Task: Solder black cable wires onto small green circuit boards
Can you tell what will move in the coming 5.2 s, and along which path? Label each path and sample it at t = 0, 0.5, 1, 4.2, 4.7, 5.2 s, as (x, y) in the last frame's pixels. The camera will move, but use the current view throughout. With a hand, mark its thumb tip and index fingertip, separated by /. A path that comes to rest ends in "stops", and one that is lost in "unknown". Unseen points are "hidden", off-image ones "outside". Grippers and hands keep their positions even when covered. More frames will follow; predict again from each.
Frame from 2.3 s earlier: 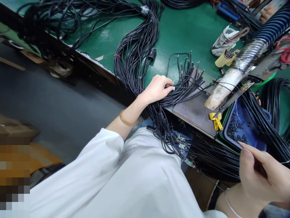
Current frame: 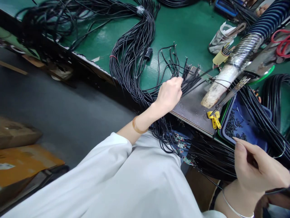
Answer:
black cable with stripped end: (195, 81) (195, 92) (188, 65) (197, 114) (195, 126) (195, 121)
left hand: (177, 86)/(181, 86) (186, 97)/(185, 98) (178, 85)/(183, 79) (200, 123)/(197, 124) (207, 134)/(200, 138) (207, 129)/(197, 134)

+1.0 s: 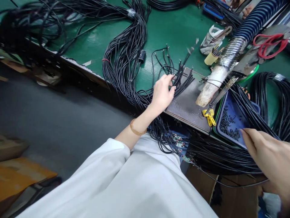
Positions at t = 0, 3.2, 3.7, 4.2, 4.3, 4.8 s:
black cable with stripped end: (181, 67) (193, 114) (191, 125) (191, 120) stops
thin silver solder wire: hidden hidden hidden hidden (235, 106) (237, 116)
left hand: (173, 86)/(177, 80) (196, 121)/(193, 123) (203, 132)/(197, 136) (202, 127)/(193, 133) (203, 128)/(194, 133) (202, 128)/(192, 130)

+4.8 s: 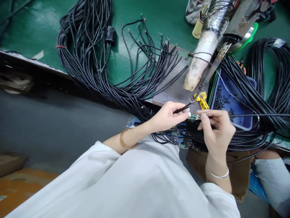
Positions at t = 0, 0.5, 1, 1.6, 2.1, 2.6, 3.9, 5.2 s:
black cable with stripped end: (182, 109) (180, 104) (181, 106) (184, 99) (185, 97) (184, 97) (182, 100) (181, 116)
green circuit board with black cable: (193, 117) (192, 111) (198, 105) (197, 101) (199, 98) (197, 99) (195, 102) (199, 115)
thin silver solder wire: (232, 94) (238, 100) (244, 101) (245, 98) (250, 98) (249, 98) (243, 95) (246, 100)
left hand: (193, 115)/(183, 119) (196, 109)/(187, 111) (190, 109)/(189, 113) (192, 104)/(193, 108) (195, 103)/(194, 107) (193, 103)/(192, 107) (191, 106)/(190, 111) (189, 116)/(190, 121)
right hand: (203, 117)/(205, 118) (193, 118)/(195, 118) (199, 113)/(202, 114) (196, 109)/(198, 110) (197, 107)/(198, 105) (196, 108)/(197, 106) (195, 109)/(196, 108) (203, 107)/(205, 110)

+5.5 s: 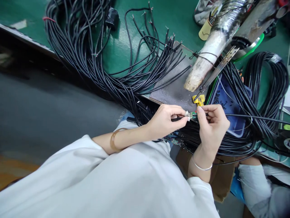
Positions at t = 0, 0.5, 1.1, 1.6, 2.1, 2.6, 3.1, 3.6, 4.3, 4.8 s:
black cable with stripped end: (179, 118) (177, 115) (176, 112) (176, 109) (181, 102) (182, 103) (180, 104) (179, 102) (179, 102) (181, 101)
green circuit board with black cable: (193, 116) (194, 115) (192, 113) (191, 107) (195, 102) stops
thin silver solder wire: (240, 108) (239, 110) (237, 105) (230, 107) (234, 103) stops
left hand: (188, 118)/(183, 124) (189, 115)/(183, 122) (190, 114)/(182, 120) (187, 110)/(183, 114) (190, 103)/(185, 107) stops
right hand: (198, 107)/(200, 111) (193, 120)/(191, 119) (191, 127)/(196, 125) (191, 115)/(192, 114) (193, 111)/(195, 111) (194, 110)/(196, 108) (192, 111)/(194, 112) (194, 111)/(196, 113) (194, 111)/(196, 113) (194, 109)/(195, 110)

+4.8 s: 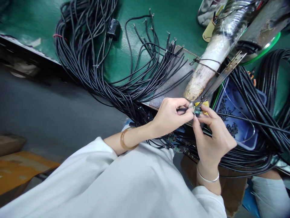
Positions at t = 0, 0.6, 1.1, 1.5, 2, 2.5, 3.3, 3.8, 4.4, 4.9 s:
black cable with stripped end: (182, 110) (181, 111) (179, 121) (179, 123) (179, 126) (177, 123) (177, 119) (177, 116) (178, 116) (182, 113)
green circuit board with black cable: (198, 111) (196, 113) (196, 122) (196, 125) (197, 122) (193, 124) (195, 117) (194, 115) (194, 115) (198, 112)
thin silver solder wire: (243, 114) (243, 116) (252, 117) (252, 118) (239, 119) (244, 120) (240, 117) (237, 116) (238, 117) (243, 116)
left hand: (191, 111)/(188, 115) (190, 111)/(187, 116) (192, 125)/(191, 127) (190, 127)/(189, 132) (187, 128)/(188, 131) (187, 128)/(182, 132) (190, 121)/(187, 123) (190, 119)/(186, 120) (189, 117)/(186, 121) (190, 112)/(186, 117)
right hand: (196, 118)/(196, 121) (194, 121)/(196, 124) (205, 125)/(204, 124) (202, 127)/(200, 124) (193, 130)/(192, 129) (213, 143)/(216, 142) (195, 125)/(199, 125) (193, 125)/(196, 126) (193, 122)/(195, 124) (194, 119)/(197, 121)

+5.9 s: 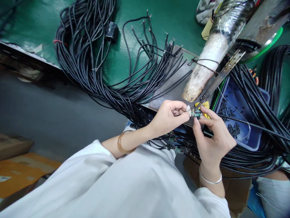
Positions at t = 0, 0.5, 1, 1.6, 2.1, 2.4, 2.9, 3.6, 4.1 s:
black cable with stripped end: (179, 114) (179, 122) (176, 120) (179, 113) stops
green circuit board with black cable: (197, 113) (196, 121) (192, 120) (196, 113) stops
thin silver solder wire: (247, 124) (239, 117) (245, 119) (237, 123) (244, 122) (242, 121) (244, 121) (247, 123) (247, 125)
left hand: (191, 116)/(188, 120) (189, 123)/(188, 127) (187, 123)/(180, 127) (191, 115)/(187, 117) (191, 113)/(187, 116) (190, 113)/(185, 116) (191, 114)/(187, 115) (191, 114)/(188, 114) (190, 114)/(187, 116)
right hand: (196, 121)/(198, 122) (195, 125)/(196, 124) (219, 145)/(223, 140) (196, 124)/(200, 125) stops

